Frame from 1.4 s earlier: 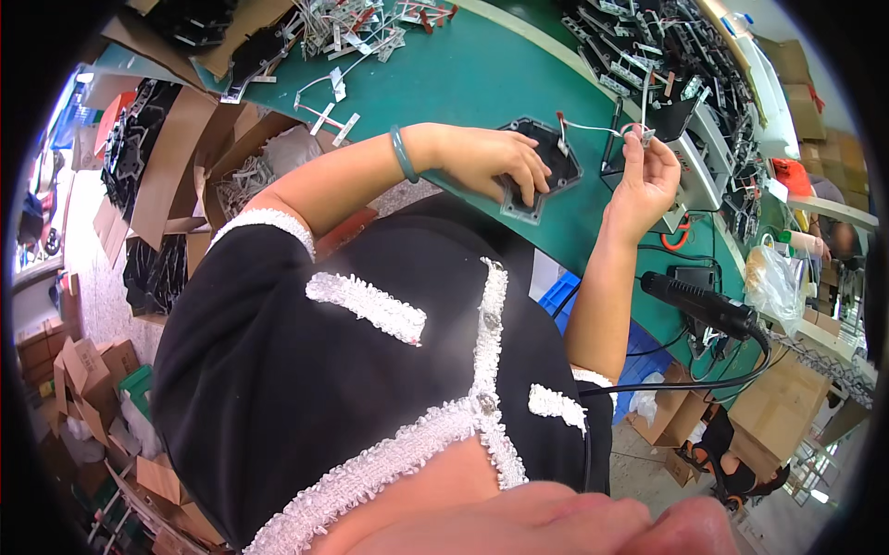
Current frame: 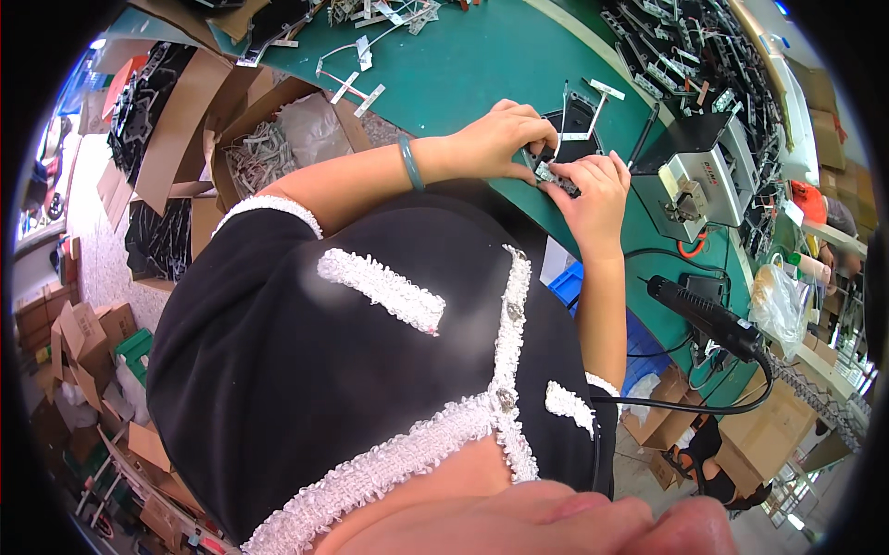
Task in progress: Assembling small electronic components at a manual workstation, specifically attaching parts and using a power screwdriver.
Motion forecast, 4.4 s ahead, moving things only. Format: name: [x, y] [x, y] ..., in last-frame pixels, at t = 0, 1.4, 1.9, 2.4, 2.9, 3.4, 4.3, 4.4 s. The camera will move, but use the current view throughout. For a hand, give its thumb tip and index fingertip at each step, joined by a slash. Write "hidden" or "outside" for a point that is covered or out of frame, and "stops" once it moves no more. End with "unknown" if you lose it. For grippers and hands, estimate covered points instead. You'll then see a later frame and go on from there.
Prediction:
black plastic housing: [567, 150] [567, 145] [567, 142] [567, 144] [573, 146] [583, 160] [587, 168] [589, 169]
white wired circuit strips: [575, 136] [572, 137] [571, 132] [570, 134] [572, 135] [588, 150] [588, 156] [591, 158]
black corded power screwdriver: [704, 316] [704, 316] [704, 316] [704, 316] [704, 316] [712, 321] [758, 236] [748, 249]
left hand: [530, 176]/[554, 149] [532, 179]/[557, 162] [533, 179]/[556, 162] [534, 182]/[562, 167] [539, 181]/[552, 178] [549, 194]/[556, 187] [553, 199]/[567, 194] [555, 201]/[570, 196]
right hand: [547, 185]/[555, 170] [557, 185]/[558, 179] [561, 183]/[561, 177] [558, 187]/[558, 180] [576, 196]/[583, 187] [704, 323]/[737, 329] [783, 278]/[775, 201] [775, 290]/[768, 211]

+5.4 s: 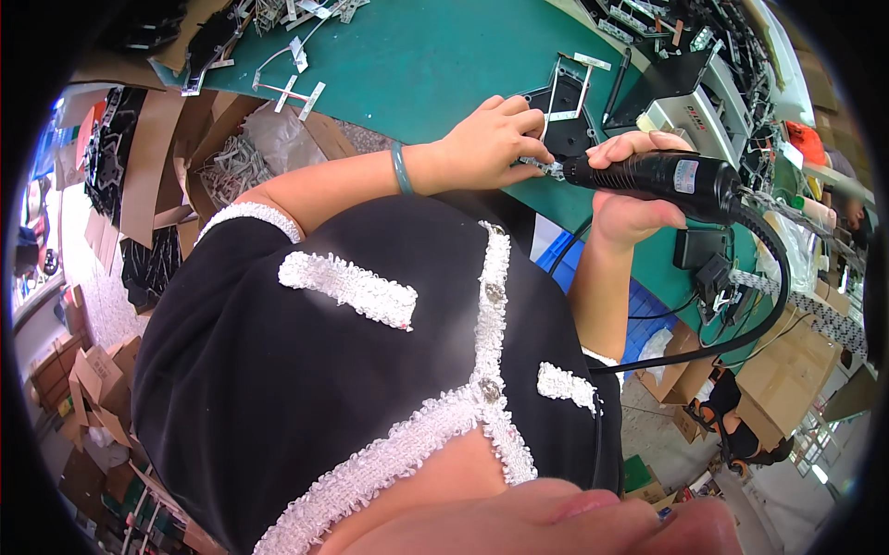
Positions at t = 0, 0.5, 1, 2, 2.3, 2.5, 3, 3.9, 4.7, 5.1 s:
black plastic housing: [561, 128] [568, 136] [565, 130] [553, 114] [554, 109] [552, 104] [556, 130] stops
white wired circuit strips: [563, 115] [561, 115] [563, 112] [563, 109] [564, 109] [563, 109] [561, 116] [547, 131] [565, 125] [573, 92]
black corded power screwdriver: [656, 178] [769, 221] [749, 200] [632, 157] [630, 147] [616, 140] [687, 211] [707, 255] stops
left hand: [533, 171]/[548, 164] [521, 167]/[545, 161] [523, 159]/[558, 127] [524, 162]/[547, 139] [523, 164]/[547, 138] [525, 166]/[543, 141] [519, 141]/[540, 125] [531, 120]/[539, 109] [549, 102]/[594, 73] [553, 113]/[555, 104]
right hand: [684, 238]/[648, 128] [796, 287]/[795, 193] [789, 245]/[762, 152] [691, 220]/[647, 96] [689, 223]/[637, 96] [665, 226]/[613, 97] [721, 282]/[713, 169] [557, 136]/[566, 124] [559, 166]/[582, 144] [598, 103]/[600, 104]

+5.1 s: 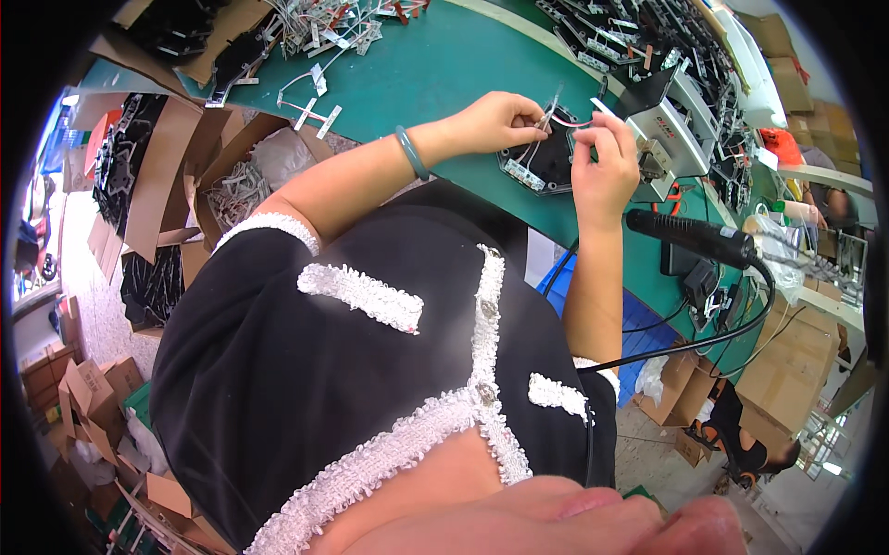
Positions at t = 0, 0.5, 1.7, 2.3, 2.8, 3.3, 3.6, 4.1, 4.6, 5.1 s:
black plastic housing: [543, 155] [543, 155] [544, 154] [535, 148] [523, 141] [526, 136] [528, 136] [533, 140] [535, 142] [547, 144]
white wired circuit strips: [561, 122] [558, 127] [563, 133] [554, 144] stops
black corded power screwdriver: [692, 237] [692, 237] [692, 237] [692, 237] [692, 237] [692, 237] [692, 237] [692, 237] [722, 220] [749, 252]
left hand: [544, 142]/[545, 135] [535, 146]/[532, 120] [523, 164]/[545, 152] [508, 170]/[535, 146] [515, 166]/[537, 149] [518, 168]/[527, 159] [521, 171]/[528, 160] [526, 172]/[530, 162] stops
right hand: [583, 130]/[584, 130] [543, 140]/[545, 140] [549, 166]/[550, 147] [540, 168]/[543, 158] [537, 172]/[543, 163] [536, 176]/[544, 164] [538, 177]/[544, 165] [592, 268]/[600, 250] [703, 255]/[742, 268] [748, 218]/[780, 233]

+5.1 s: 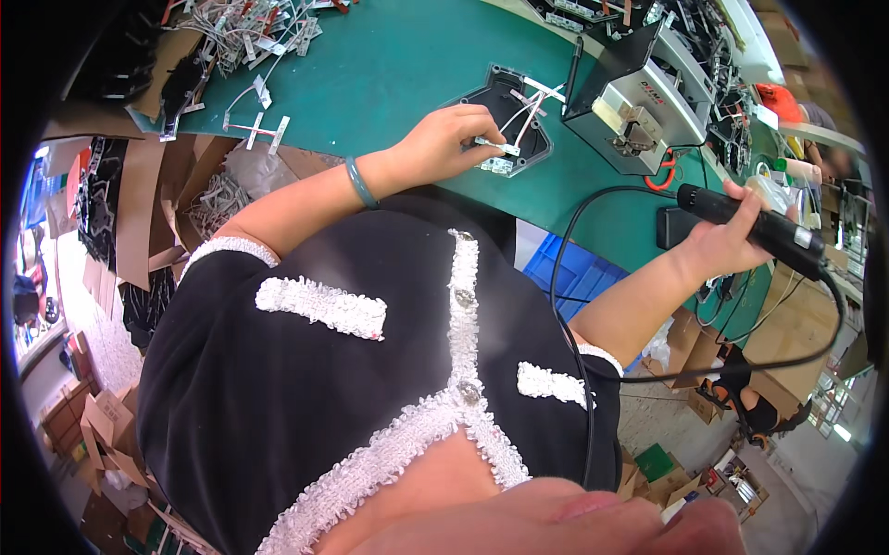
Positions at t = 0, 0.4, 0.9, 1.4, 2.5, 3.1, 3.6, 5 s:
black corded power screwdriver: [750, 226] [733, 148] [614, 145] [572, 116] [731, 158] [537, 130] [485, 105] [737, 232]
right hand: [748, 186]/[783, 201] [772, 168]/[752, 112] [704, 213]/[666, 98] [680, 179]/[635, 78] [771, 185]/[749, 123] [669, 166]/[615, 62] [598, 152]/[558, 60] [658, 242]/[658, 213]

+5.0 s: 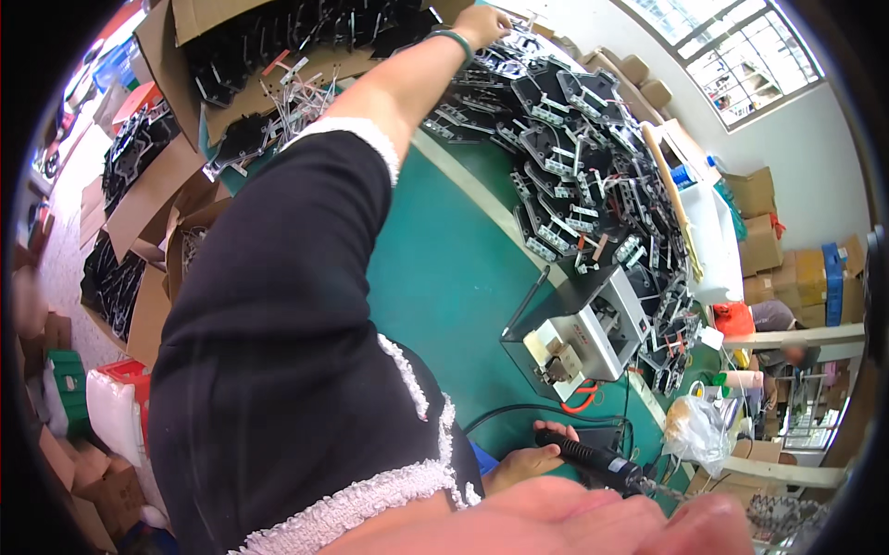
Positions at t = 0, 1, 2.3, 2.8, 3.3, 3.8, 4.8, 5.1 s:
black corded power screwdriver: [590, 459] [597, 460] [547, 481] stops
black plastic housing: [244, 137] [244, 137] [252, 102] [357, 214] [429, 309] [429, 309] [429, 309] [444, 309]
white wired circuit strips: [269, 228] [269, 228] [269, 228] [269, 228] [274, 219] [428, 234] [467, 269] [472, 294]
left hand: [513, 36]/[502, 30] [378, 178]/[395, 166] [287, 102]/[287, 102] [338, 206]/[345, 201] [256, 201]/[269, 193] [469, 200]/[451, 207] [501, 236]/[498, 268] [449, 311]/[467, 271]
right hand: [557, 450]/[568, 425] [573, 419]/[588, 418] [513, 450]/[526, 446] [472, 429]/[476, 415] [496, 432]/[501, 422] [409, 312]/[430, 286] [459, 296]/[467, 275] [454, 337]/[462, 321]

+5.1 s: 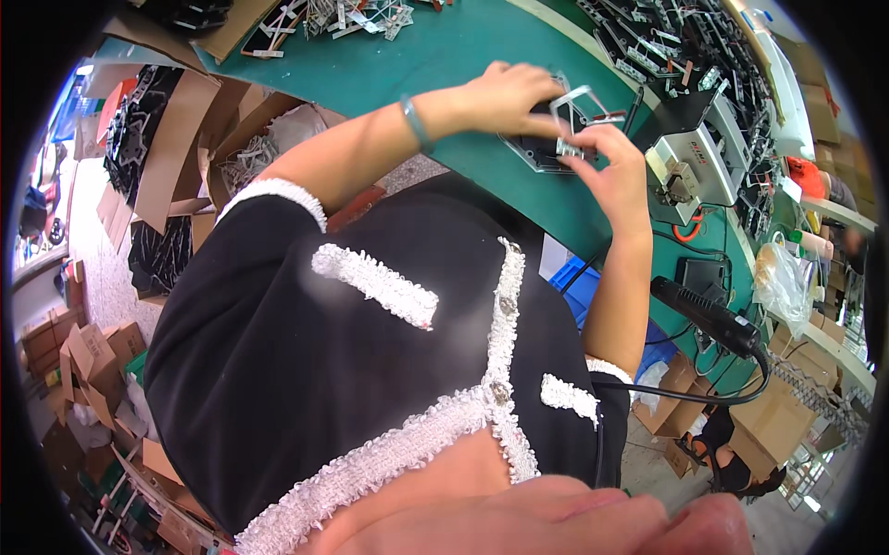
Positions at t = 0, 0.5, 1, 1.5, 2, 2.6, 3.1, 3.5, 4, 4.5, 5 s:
white wired circuit strips: [576, 114] [562, 126] [562, 132] [564, 133] [568, 131] [572, 145] stops
left hand: [551, 136]/[558, 94] [508, 158]/[572, 102] [508, 156]/[571, 106] [510, 156]/[571, 116] [534, 181]/[550, 173] [516, 167]/[554, 134] [520, 170]/[554, 139] [524, 171]/[557, 139] [521, 171]/[557, 138] stops
right hand: [566, 160]/[573, 142] [540, 183]/[546, 173] [536, 185]/[542, 177] [544, 178]/[545, 171] [555, 190]/[579, 184] [558, 186]/[564, 170] [548, 200]/[553, 181] [549, 187]/[551, 172] stops

